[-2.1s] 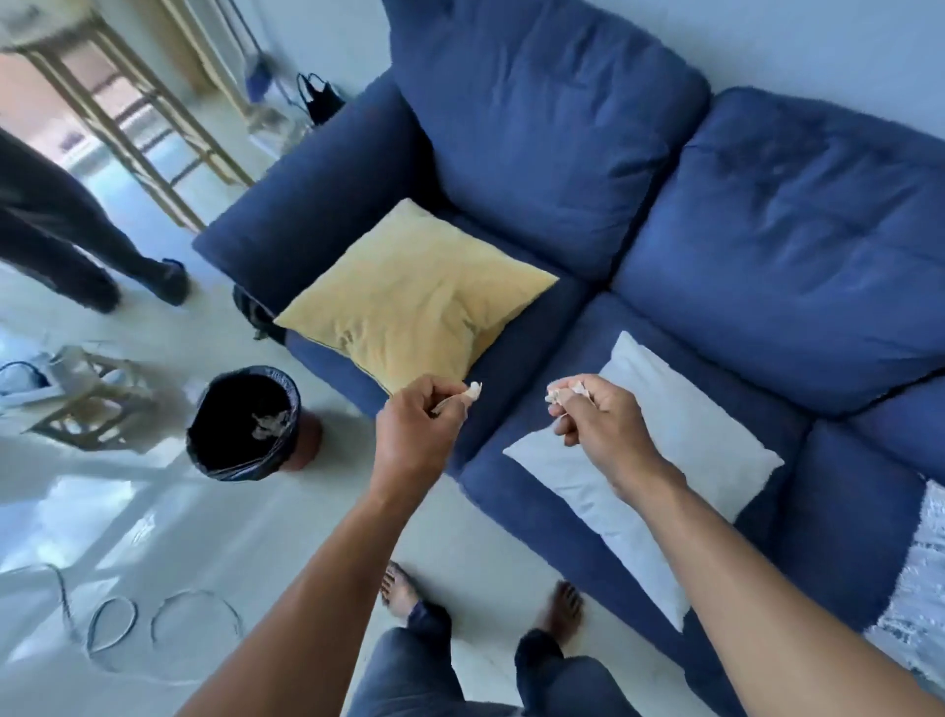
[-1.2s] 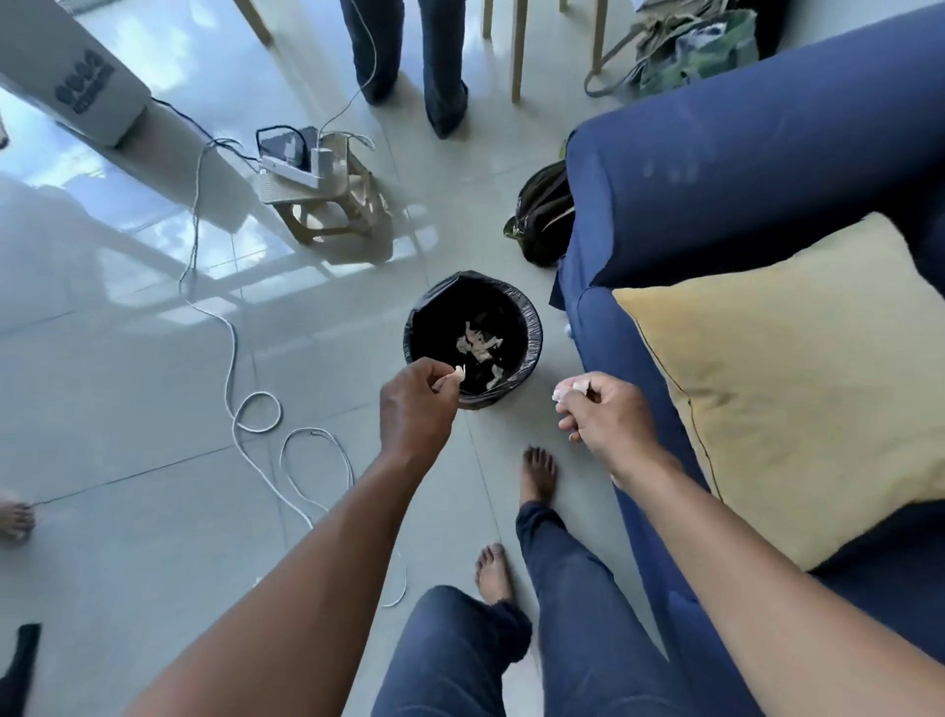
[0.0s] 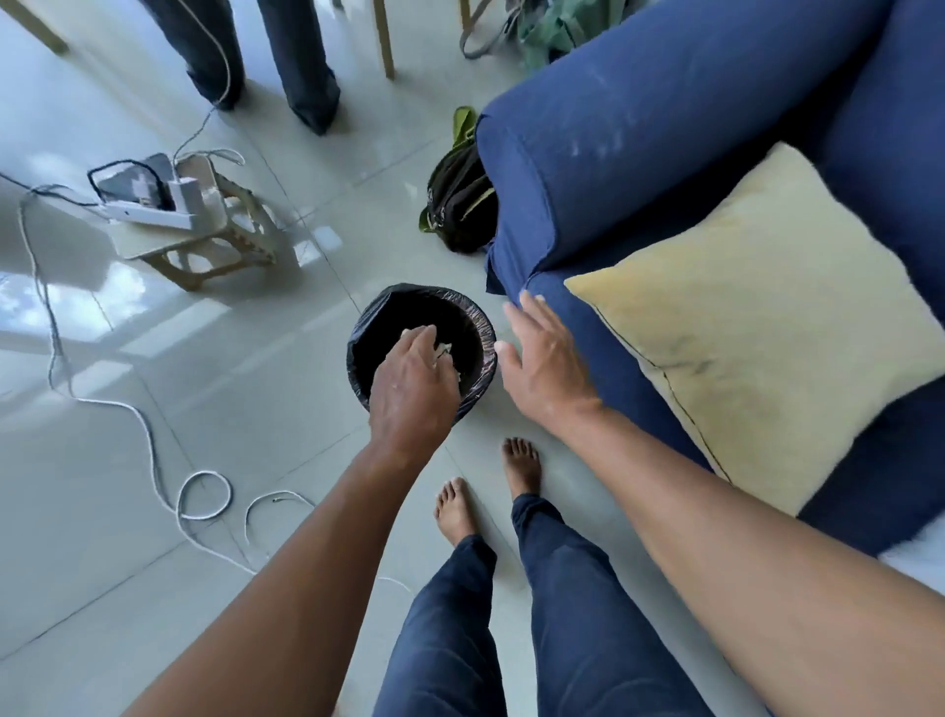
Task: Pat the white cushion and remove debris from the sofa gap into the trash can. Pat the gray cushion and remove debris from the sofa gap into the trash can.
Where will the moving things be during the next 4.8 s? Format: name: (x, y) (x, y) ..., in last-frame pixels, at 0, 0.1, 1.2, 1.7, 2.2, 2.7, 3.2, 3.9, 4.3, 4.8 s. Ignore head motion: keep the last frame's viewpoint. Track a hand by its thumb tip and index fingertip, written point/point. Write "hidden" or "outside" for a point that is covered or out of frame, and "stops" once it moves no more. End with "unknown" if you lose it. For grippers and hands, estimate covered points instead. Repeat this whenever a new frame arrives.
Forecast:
left hand: (441, 354)/(430, 329) (478, 359)/(464, 320) outside outside outside outside outside outside outside outside
right hand: (504, 343)/(512, 310) (545, 349)/(560, 307) outside outside outside outside outside outside outside outside

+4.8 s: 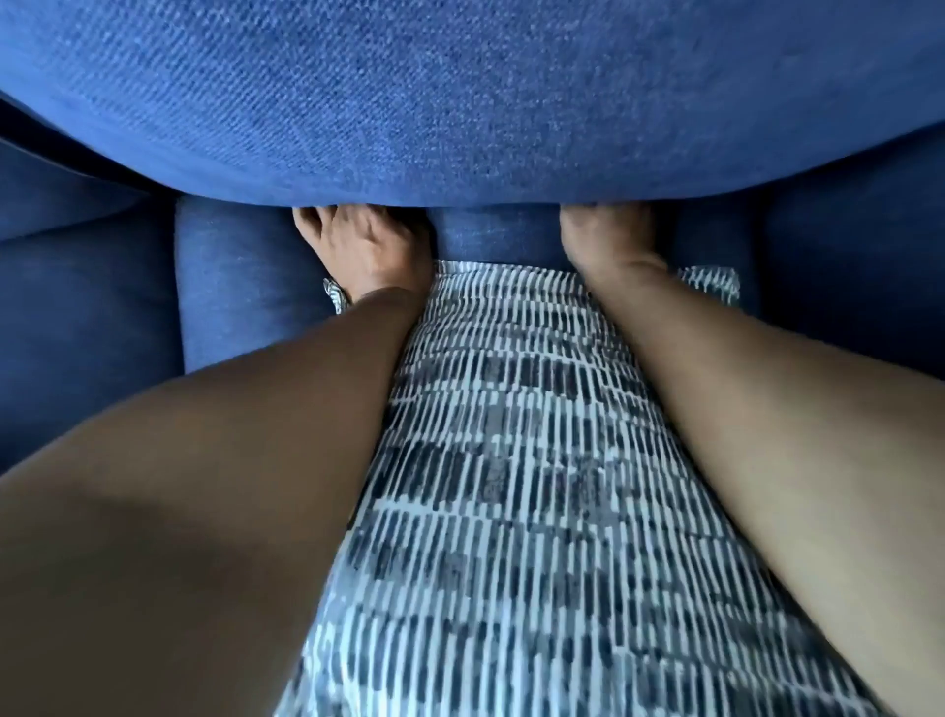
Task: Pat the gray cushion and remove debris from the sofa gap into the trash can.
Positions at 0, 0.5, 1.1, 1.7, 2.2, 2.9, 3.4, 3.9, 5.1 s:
small white paper scrap: hidden (276, 295) hidden hidden hidden hidden hidden hidden outside
left hand: (392, 214)/(383, 214) (260, 317)/(282, 326) unknown
right hand: (576, 170)/(577, 175) (606, 345)/(644, 445) unknown

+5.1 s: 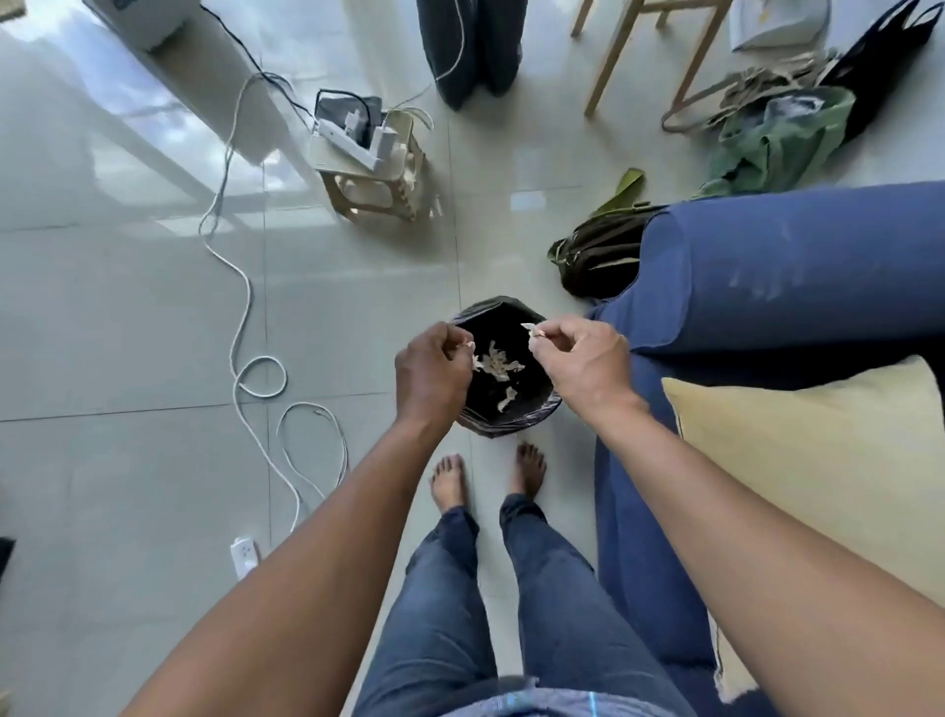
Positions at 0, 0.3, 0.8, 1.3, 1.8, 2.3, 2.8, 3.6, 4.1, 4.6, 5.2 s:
left hand: (468, 347)/(474, 345) (472, 349)/(480, 345) (462, 365)/(463, 353) (576, 348)/(574, 304) outside outside outside outside outside outside outside
right hand: (534, 338)/(531, 336) (525, 339)/(522, 340) (554, 359)/(544, 353) (669, 364)/(695, 344) outside outside outside outside outside outside outside

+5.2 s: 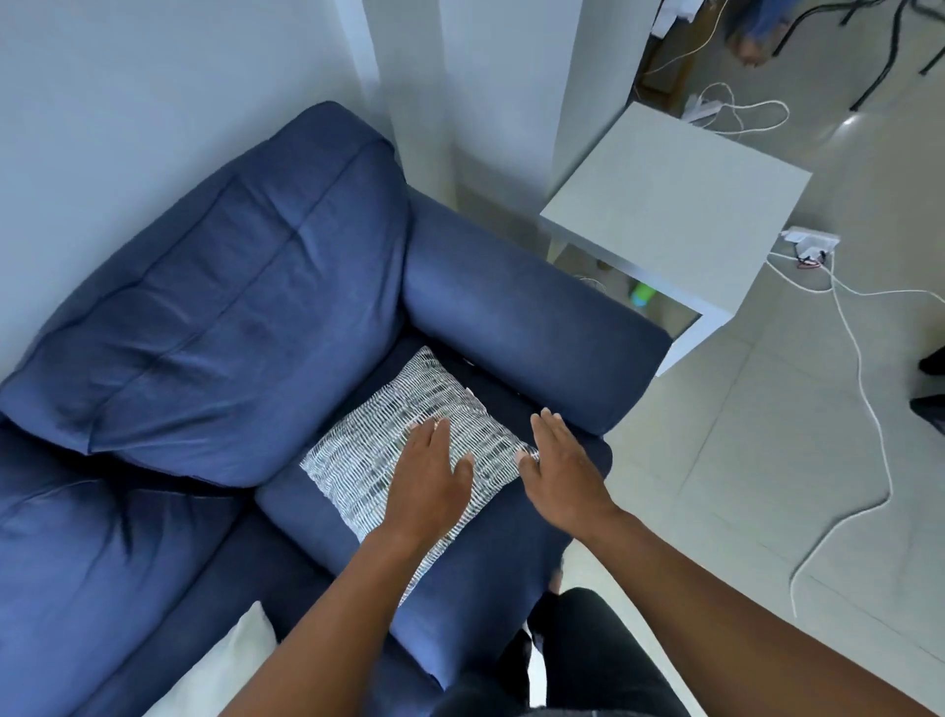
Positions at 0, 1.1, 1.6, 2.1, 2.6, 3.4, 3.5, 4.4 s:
crumpled beige paper scrap: hidden (472, 360) (472, 360) (472, 360) (472, 360) (454, 349) (453, 349) hidden
left hand: (466, 450)/(440, 413) (481, 391)/(458, 366) (481, 368)/(450, 354) (477, 368)/(463, 360) (476, 367)/(468, 365) (459, 349)/(449, 347) (454, 352)/(448, 351) (488, 375)/(485, 362)
right hand: (522, 451)/(535, 414) (501, 401)/(524, 399) (506, 390)/(520, 403) (508, 392)/(517, 404) (505, 395)/(500, 401) (519, 393)/(517, 398) (515, 394)/(515, 399) (527, 407)/(525, 395)

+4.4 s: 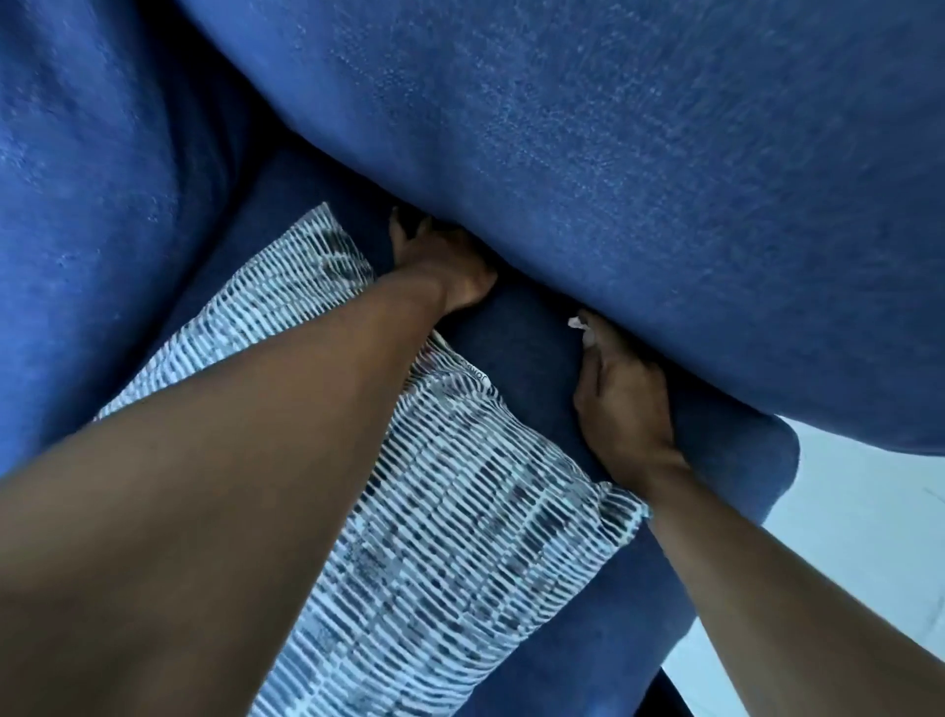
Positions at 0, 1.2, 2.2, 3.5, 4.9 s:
twisted white paper scrap: (579, 324) hidden hidden hidden outside

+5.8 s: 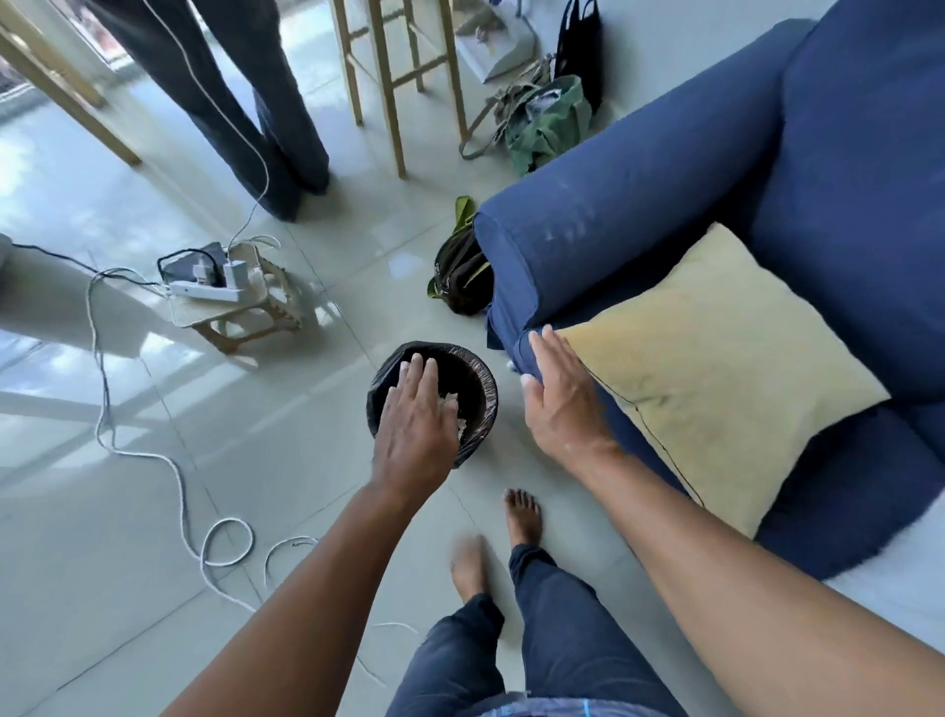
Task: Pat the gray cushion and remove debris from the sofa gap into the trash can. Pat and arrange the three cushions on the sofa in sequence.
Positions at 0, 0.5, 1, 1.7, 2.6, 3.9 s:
yellow cushion: (723, 370) (723, 370) (723, 370) (723, 370) (804, 326) (901, 252)
left hand: (451, 399)/(429, 359) (648, 415)/(634, 351) (770, 381)/(762, 323) (781, 267)/(781, 241) (815, 240)/(792, 244) (852, 199)/(822, 205)
right hand: (538, 380)/(542, 338) (746, 448)/(784, 405) (882, 447)/(932, 426) (871, 353)/(898, 360) (931, 342)/(918, 356) outside

